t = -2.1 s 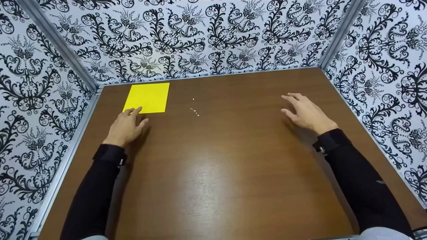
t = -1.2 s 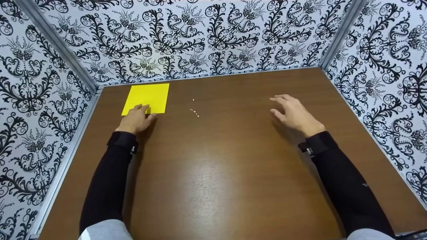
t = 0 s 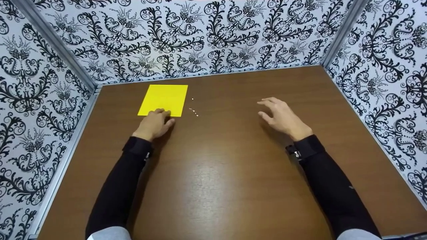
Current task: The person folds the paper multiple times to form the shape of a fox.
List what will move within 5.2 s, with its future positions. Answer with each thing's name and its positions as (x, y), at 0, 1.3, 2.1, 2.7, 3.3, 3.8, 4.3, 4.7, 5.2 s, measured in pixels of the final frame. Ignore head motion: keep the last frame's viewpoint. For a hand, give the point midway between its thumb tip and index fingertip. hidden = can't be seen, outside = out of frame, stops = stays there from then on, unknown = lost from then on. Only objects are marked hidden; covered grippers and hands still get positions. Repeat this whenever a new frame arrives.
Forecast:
yellow origami paper: (164, 100) (205, 108) (222, 116) (224, 121) stops
left hand: (173, 117) (212, 129) (227, 139) (229, 144) (230, 147) (230, 147) (223, 137) (212, 114) (212, 107)
right hand: (260, 109) (250, 116) (244, 124) (243, 129) (244, 135) (241, 142) stops

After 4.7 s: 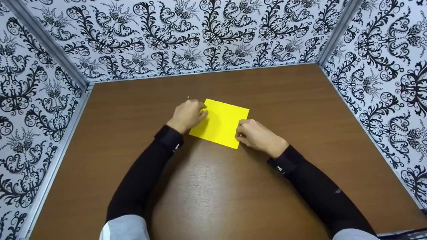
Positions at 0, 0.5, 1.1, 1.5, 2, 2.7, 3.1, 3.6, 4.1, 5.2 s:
yellow origami paper: (221, 123) (220, 123) (221, 123) (221, 123) (221, 123) (220, 124) (221, 125) (223, 127) (227, 128) (229, 128)
left hand: (208, 112) (208, 105) (208, 105) (209, 105) (209, 103) (210, 105) (214, 111) (217, 119) (221, 128) (225, 138)

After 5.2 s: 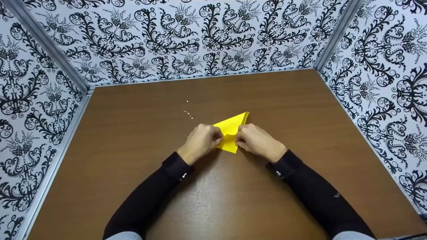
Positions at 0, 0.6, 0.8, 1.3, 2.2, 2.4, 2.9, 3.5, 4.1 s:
left hand: (223, 142) (224, 145) (226, 146) (227, 147) (226, 147) (226, 147) (226, 148) stops

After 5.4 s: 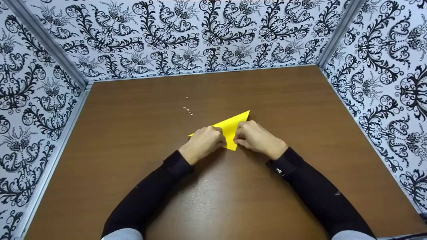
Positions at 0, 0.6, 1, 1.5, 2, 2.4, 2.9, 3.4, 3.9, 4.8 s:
right hand: (236, 144) (236, 143) (236, 129) (224, 124) (220, 124) (220, 123) (220, 122) (224, 121) (231, 118) (241, 114)

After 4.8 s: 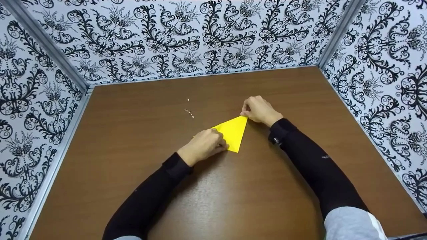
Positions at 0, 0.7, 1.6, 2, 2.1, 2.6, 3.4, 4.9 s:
left hand: (227, 150) (226, 150) (227, 150) (227, 150) (227, 150) (227, 151) (227, 151) (221, 133)
right hand: (243, 115) (250, 113) (253, 112) (243, 117) (239, 122) (236, 135) (237, 141) (236, 143)

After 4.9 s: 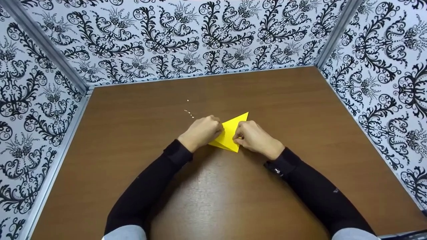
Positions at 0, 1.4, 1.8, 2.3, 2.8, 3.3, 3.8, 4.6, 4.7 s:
left hand: (221, 133) (219, 131) (219, 131) (216, 132) (210, 136) (208, 137) (205, 137) (195, 143) (193, 144)

